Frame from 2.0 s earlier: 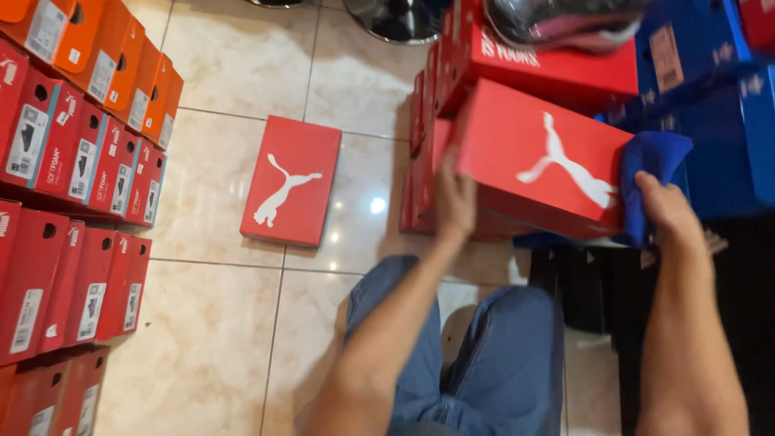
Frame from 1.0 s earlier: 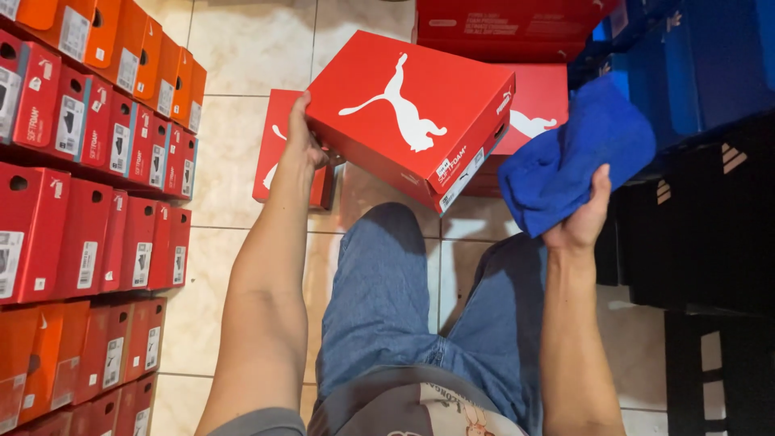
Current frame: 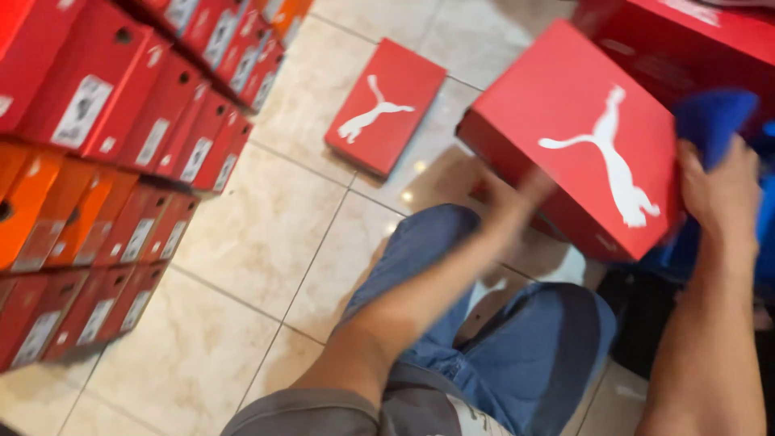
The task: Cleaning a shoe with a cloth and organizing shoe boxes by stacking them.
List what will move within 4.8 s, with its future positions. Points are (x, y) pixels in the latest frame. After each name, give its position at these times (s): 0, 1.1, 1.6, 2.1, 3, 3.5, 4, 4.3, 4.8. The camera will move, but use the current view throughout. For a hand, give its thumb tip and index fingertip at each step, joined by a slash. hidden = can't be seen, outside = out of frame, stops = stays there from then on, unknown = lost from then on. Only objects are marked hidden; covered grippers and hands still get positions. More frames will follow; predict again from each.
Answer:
blue cleaning cloth: (714, 124) (655, 162) (657, 152) (655, 162) (745, 202) (591, 133) (677, 132) (637, 150) (611, 150)
red Puma shoe box: (575, 145) (379, 99) (390, 71) (390, 60) stops
red Puma shoe box with light blue underside: (619, 168) (619, 168) (619, 168) (587, 164) (571, 227) (523, 204) (542, 192) (502, 160) (467, 150)
left hand: (549, 175)/(487, 143) (321, 92)/(291, 75) (360, 127)/(364, 125) (516, 145)/(493, 119) (469, 223)/(481, 192) (468, 221)/(492, 223) (479, 206)/(486, 140) (429, 103)/(425, 114) (400, 101)/(409, 119)
right hand: (687, 143)/(713, 143) (619, 190)/(657, 166) (635, 169)/(679, 147) (609, 168)/(653, 152) (726, 235)/(703, 213) (551, 166)/(573, 134) (692, 123)/(663, 134) (659, 153)/(624, 148) (636, 146)/(595, 138)

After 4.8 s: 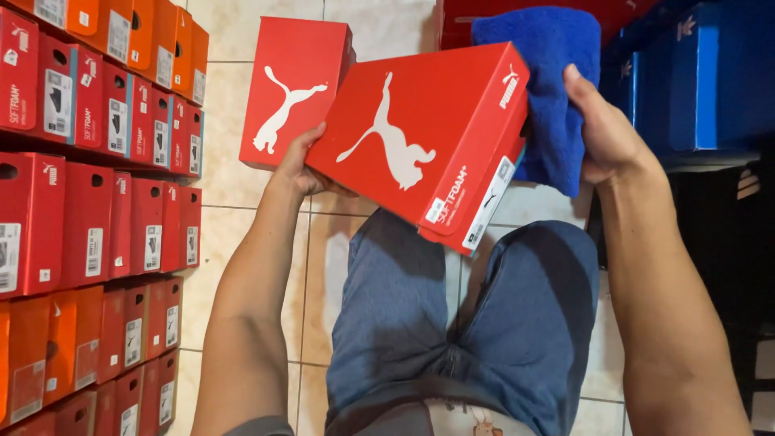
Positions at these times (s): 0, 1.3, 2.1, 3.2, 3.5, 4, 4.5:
blue cleaning cloth: (549, 85) (435, 126) (487, 133) (517, 186) (643, 125) (619, 78) (512, 60)
red Puma shoe box with light blue underside: (418, 139) (315, 80) (288, 92) stops
red Puma shoe box: (423, 72) (423, 72) (423, 72) (441, 130) (448, 127) (441, 135) (362, 142)
left hand: (327, 125)/(347, 135) (279, 112)/(264, 102) (430, 149)/(415, 123) (412, 124)/(416, 144) (399, 140)/(418, 147) (396, 129)/(424, 141) (337, 139)/(331, 109)
right hand: (569, 72)/(529, 78) (421, 131)/(431, 127) (478, 161)/(484, 133) (530, 161)/(533, 172) (639, 163)/(630, 154) (601, 117)/(589, 131) (492, 115)/(466, 107)

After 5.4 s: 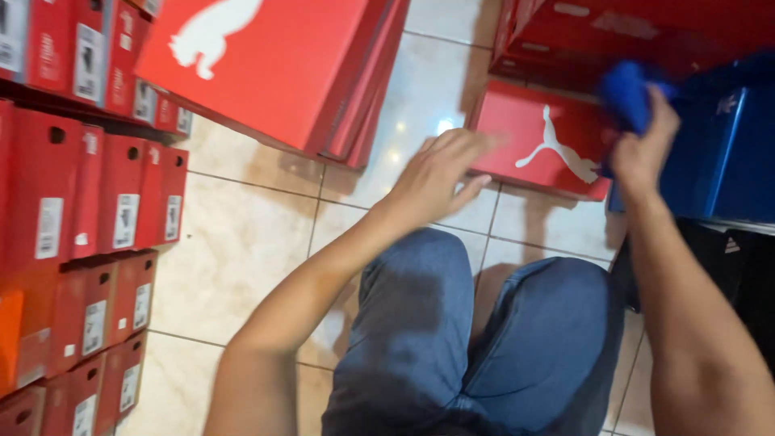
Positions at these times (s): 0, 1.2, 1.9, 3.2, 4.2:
blue cleaning cloth: (630, 97) (521, 164) (696, 153) hidden outside
red Puma shoe box: (542, 142) (557, 163) (510, 159) (486, 254) outside
left hand: (485, 174)/(493, 142) (490, 185)/(478, 153) (414, 168)/(429, 178) (417, 216)/(432, 191) outside
right hand: (625, 139)/(639, 91) (539, 217)/(542, 163) (766, 170)/(713, 86) (621, 249)/(619, 205) (329, 25)/(342, 4)

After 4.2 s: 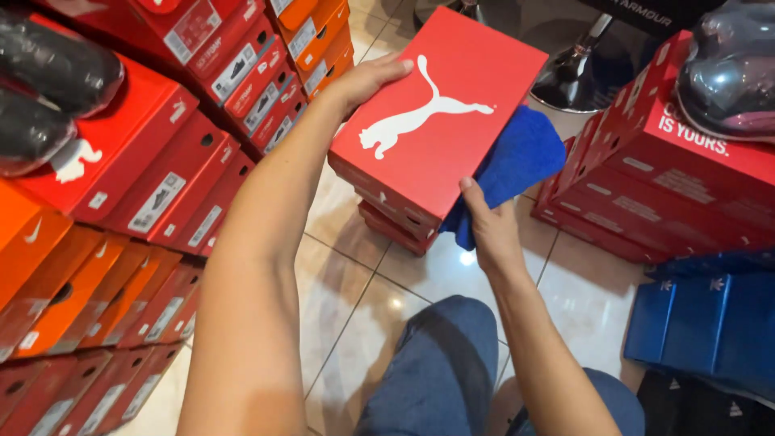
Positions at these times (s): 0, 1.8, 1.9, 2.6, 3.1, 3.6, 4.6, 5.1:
red Puma shoe box with light blue underside: (394, 212) (394, 212) (394, 212) (394, 212) (394, 212) (394, 212) (391, 237) (392, 231)
red Puma shoe box: (390, 199) (390, 199) (390, 199) (360, 225) (387, 215) (399, 216) (398, 221) (411, 206)
red Puma shoe box: (438, 115) (383, 118) (389, 122) (393, 140) (399, 148) stops
left hand: (415, 62)/(415, 49) (298, 100)/(284, 89) (292, 110)/(298, 102) (299, 183)/(335, 162) (316, 191)/(356, 188) (323, 196)/(356, 192) (323, 209)/(355, 209) (330, 203)/(367, 206)

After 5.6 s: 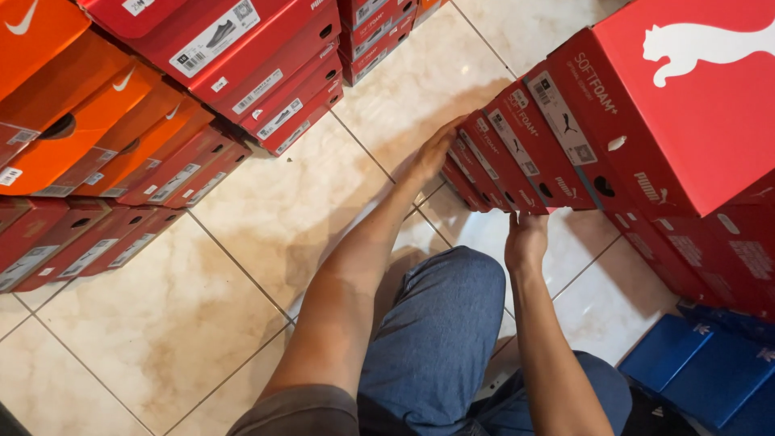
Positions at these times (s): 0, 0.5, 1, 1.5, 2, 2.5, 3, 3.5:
red Puma shoe box: (472, 173) (472, 173) (480, 183) (496, 168) (490, 139) (494, 122) (495, 118) (465, 71)
red Puma shoe box with light blue underside: (490, 163) (490, 163) (502, 179) (510, 169) (506, 137) (503, 117) (508, 117) (484, 66)
red Puma shoe box: (533, 148) (533, 148) (537, 169) (536, 161) (532, 122) (521, 95) (530, 96) (505, 47)
red Puma shoe box: (678, 97) (678, 97) (749, 70) (725, 21) outside outside outside outside
red Puma shoe box: (461, 187) (463, 191) (464, 191) (480, 180) (475, 153) (481, 140) (484, 136) (448, 99)
left hand: (456, 134)/(470, 117) (446, 165)/(466, 125) (452, 172)/(455, 153) (450, 179)/(452, 143) (451, 155)/(445, 131) (464, 158)/(440, 140) (460, 151)/(445, 140) (477, 153)/(460, 135)
right hand: (520, 209)/(543, 186) (491, 202)/(497, 195) (477, 218)/(489, 210) (500, 195)/(513, 187) (505, 162)/(510, 157) (511, 130)/(510, 130) (517, 133)/(515, 130) (526, 123)/(521, 122)

